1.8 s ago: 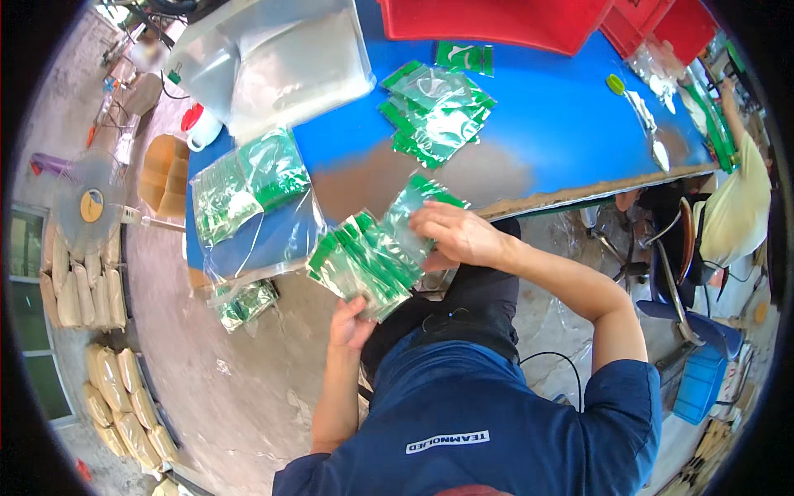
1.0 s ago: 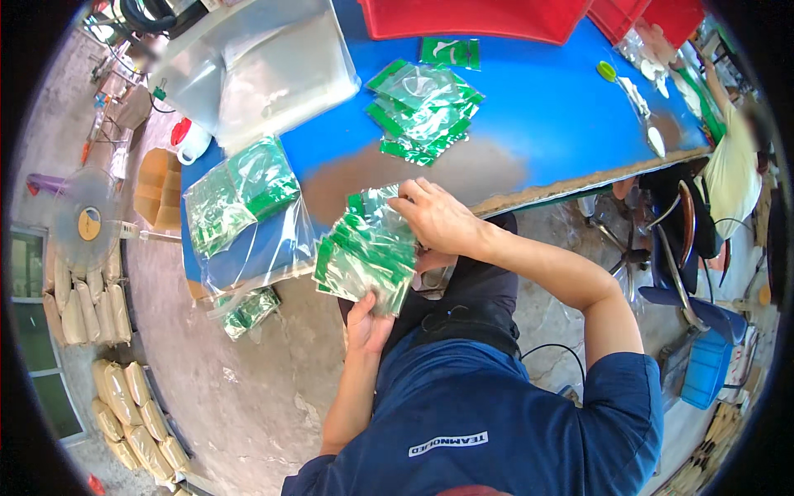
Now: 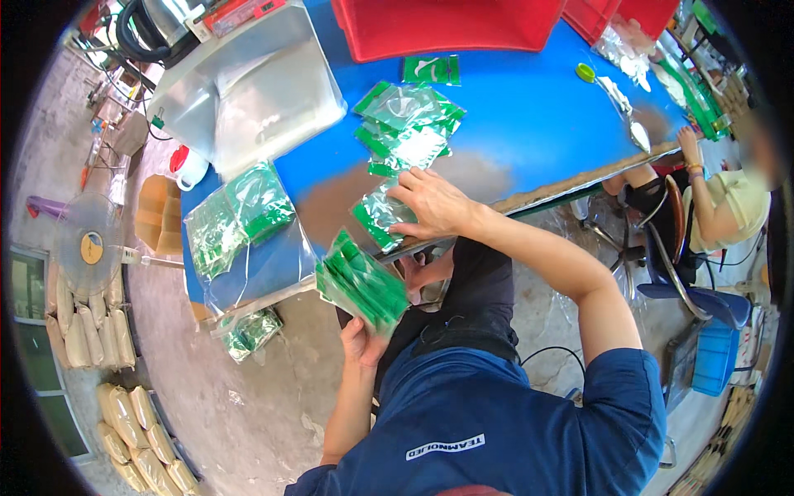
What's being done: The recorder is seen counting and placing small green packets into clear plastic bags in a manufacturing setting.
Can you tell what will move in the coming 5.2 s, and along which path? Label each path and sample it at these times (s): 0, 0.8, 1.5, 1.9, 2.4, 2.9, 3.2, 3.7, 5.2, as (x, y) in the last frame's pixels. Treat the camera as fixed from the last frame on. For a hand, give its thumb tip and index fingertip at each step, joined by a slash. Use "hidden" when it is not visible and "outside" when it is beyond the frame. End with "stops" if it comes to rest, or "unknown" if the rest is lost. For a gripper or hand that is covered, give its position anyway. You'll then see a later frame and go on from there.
stack of green packets: (361, 283) (359, 271) (353, 275) (359, 265) (353, 272) (353, 282) (356, 268) (340, 270) (359, 288)
loose pile of green packets: (408, 125) (408, 125) (401, 135) (396, 133) (396, 133) (396, 133) (406, 136) (399, 156) (399, 156)
left hand: (356, 319)/(368, 288) (360, 305)/(362, 281) (351, 318)/(357, 293) (364, 300)/(364, 275) (356, 302)/(360, 275) (356, 318)/(361, 289) (360, 299)/(365, 273) (336, 311)/(344, 285) (340, 307)/(353, 288)
right hand: (396, 226)/(397, 194) (407, 250)/(395, 229) (396, 192)/(410, 156) (396, 211)/(391, 194) (386, 166)/(378, 147) (397, 246)/(381, 222) (394, 145)/(386, 127) (397, 237)/(388, 220) (380, 257)/(368, 259)

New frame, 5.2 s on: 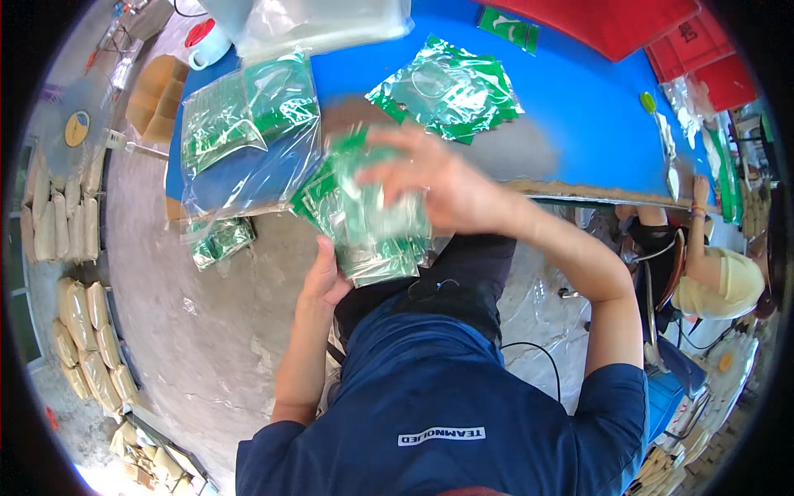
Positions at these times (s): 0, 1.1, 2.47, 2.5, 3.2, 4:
stack of green packets: (362, 221) (360, 217) (322, 134) (324, 134) (320, 124) (340, 88)
loose pile of green packets: (447, 89) (473, 63) hidden hidden hidden (486, 65)
left hand: (337, 238)/(354, 219) (351, 257)/(349, 225) (361, 152)/(325, 114) (361, 151)/(324, 113) (342, 143)/(307, 110) (372, 141)/(341, 96)
right hand: (408, 194)/(396, 193) (467, 95)/(477, 68) (451, 312)/(446, 276) (450, 311)/(446, 277) (450, 310)/(446, 286) (417, 147)/(467, 54)

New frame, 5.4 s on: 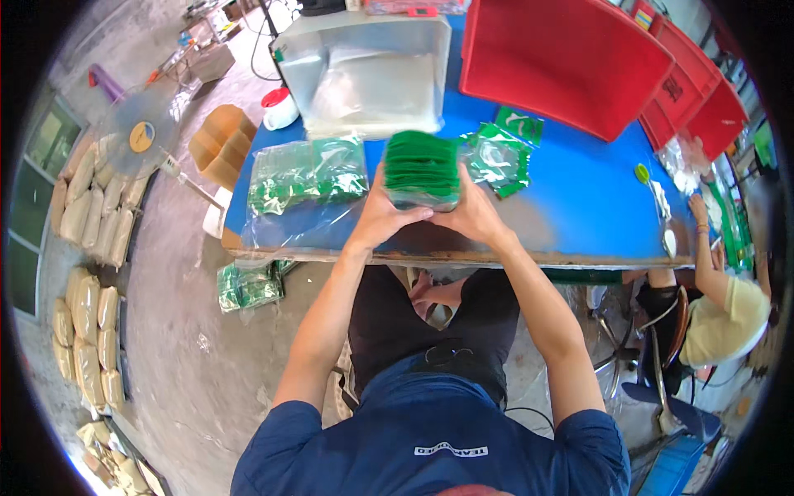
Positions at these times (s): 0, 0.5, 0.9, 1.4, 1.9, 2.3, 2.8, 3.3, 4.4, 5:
stack of green packets: (422, 170) (431, 198) (430, 199) (435, 198) (433, 195) (414, 197) (425, 197) (404, 207) (410, 212) (430, 193)
left hand: (431, 217)/(407, 164) (434, 234)/(425, 185) (434, 232)/(422, 183) (436, 231)/(423, 183) (437, 235)/(425, 180) (426, 228)/(416, 192) (435, 227)/(406, 166) (409, 243)/(406, 204) (385, 223)/(417, 198) (434, 229)/(414, 177)
right hand: (430, 219)/(445, 167) (436, 235)/(454, 173) (444, 212)/(451, 188) (450, 216)/(464, 189) (496, 175)/(472, 161) (454, 187)/(447, 165) (428, 232)/(446, 186) (422, 255)/(449, 215) (516, 174)/(520, 180) (436, 234)/(458, 172)

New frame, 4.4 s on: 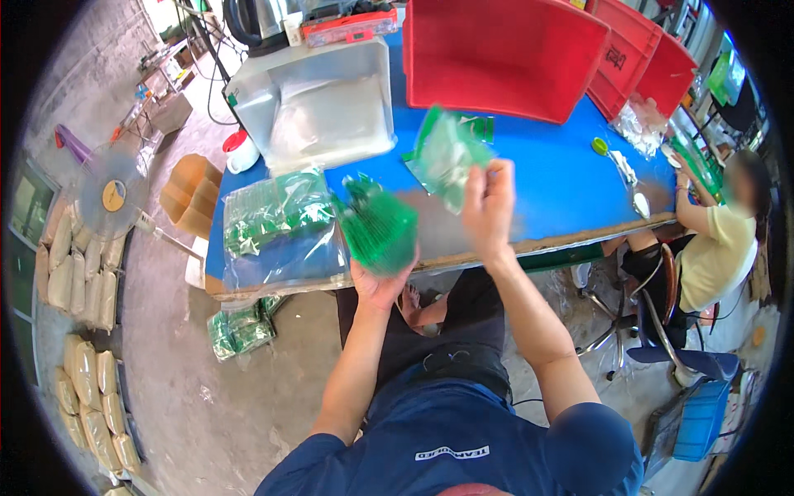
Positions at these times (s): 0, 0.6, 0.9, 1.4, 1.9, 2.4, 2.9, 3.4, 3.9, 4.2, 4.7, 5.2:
stack of green packets: (377, 228) (395, 205) (396, 213) (381, 257) (389, 287) (380, 260) (370, 255) (415, 205) (426, 204) (415, 204) (401, 226) (342, 210)
clear plastic bag of green packets: (282, 228) (282, 228) (282, 228) (282, 228) (282, 228) (282, 228) (282, 228) (282, 228) (298, 222) (306, 226) (334, 230) (318, 232)
left hand: (355, 242)/(382, 213) (403, 239)/(377, 194) (405, 248)/(371, 190) (396, 286)/(385, 243) (378, 296)/(389, 240) (392, 267)/(355, 239) (353, 255)/(334, 242) (283, 280)/(273, 248) (305, 260)/(303, 251) (341, 232)/(333, 221) (338, 221)/(335, 219) (347, 209)/(339, 199)
right hand: (469, 172)/(474, 176) (407, 244)/(418, 181) (403, 251)/(415, 197) (432, 247)/(421, 244) (437, 273)/(398, 278) (399, 288)/(434, 221) (393, 273)/(420, 231) (421, 227)/(460, 185) (429, 221)/(462, 180) (415, 208)/(443, 179) (377, 220)/(378, 213) (339, 211)/(335, 207)

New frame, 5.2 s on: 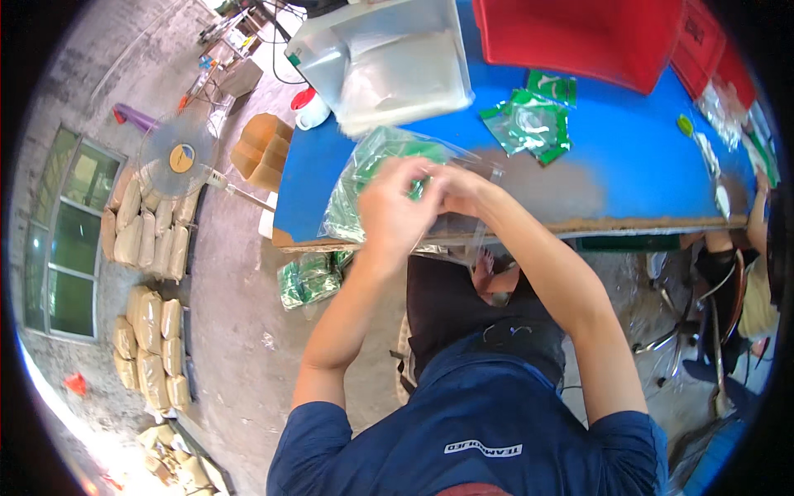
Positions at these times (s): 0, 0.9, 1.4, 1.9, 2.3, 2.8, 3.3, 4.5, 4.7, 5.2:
stack of green packets: (416, 167) (433, 150) (454, 154) (471, 161) (486, 157) (488, 156) (482, 155) (482, 155) (496, 155) (489, 151)
clear plastic bag of green packets: (391, 188) (432, 183) (446, 197) (450, 200) (458, 190) (458, 189) (461, 190) (455, 191) (470, 187) (463, 189)
left hand: (423, 166)/(415, 155) (366, 158)/(386, 147) (399, 176)/(390, 150) (449, 206)/(458, 161) (473, 194)/(471, 152) (472, 196)/(471, 150) (390, 252)/(355, 230) (380, 262)/(359, 244) (410, 161)/(382, 146) (410, 163)/(387, 146)
right hand: (416, 168)/(413, 163) (426, 169)/(462, 140) (421, 214)/(458, 169) (512, 325)/(494, 325) (488, 422)/(465, 434) (481, 411)/(468, 422) (522, 416)/(518, 433) (410, 287)/(414, 283) (423, 293)/(427, 288) (664, 296)/(658, 295)

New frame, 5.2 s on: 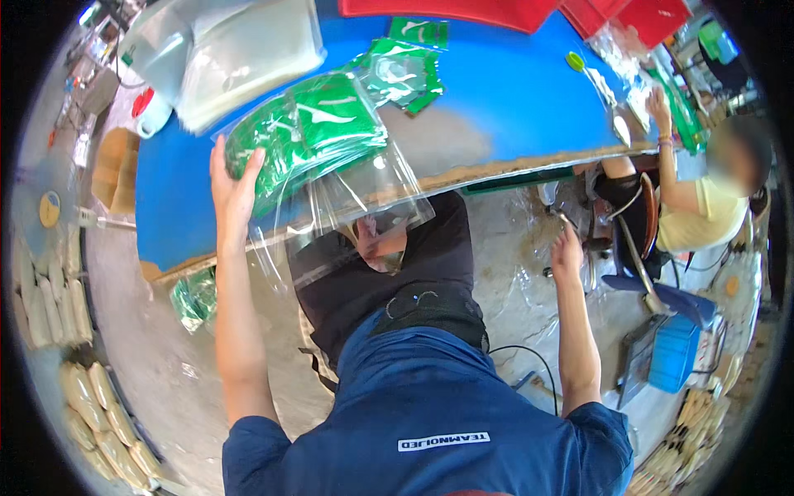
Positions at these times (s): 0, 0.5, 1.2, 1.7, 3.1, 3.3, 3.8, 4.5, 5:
stack of green packets: (337, 114) (341, 115) (340, 114) (312, 102) (310, 155) (319, 169) (333, 161) (336, 205) hidden
clear plastic bag of green packets: (320, 161) (316, 156) (316, 158) (260, 111) (274, 173) (283, 186) (289, 187) (311, 232) (254, 349)
loose pile of green packets: (399, 76) (399, 76) (399, 76) (399, 76) (399, 76) (399, 76) (399, 76) (399, 76) (396, 94)
left hand: (253, 149)/(227, 137) (258, 259)/(264, 244) (258, 252)/(255, 252) (121, 149)/(129, 148) (164, 220)/(170, 221) (194, 232)/(204, 240) (217, 168)/(191, 157) (242, 283)/(254, 262) (230, 368)/(242, 351)
right hand: (568, 223)/(560, 223) (425, 189)/(415, 180) (419, 157)/(417, 149) (349, 5)/(348, 9) (347, 101)/(348, 125) (357, 146)/(365, 172) (266, 150)/(281, 119) (308, 150)/(325, 166) (366, 96)/(383, 62)

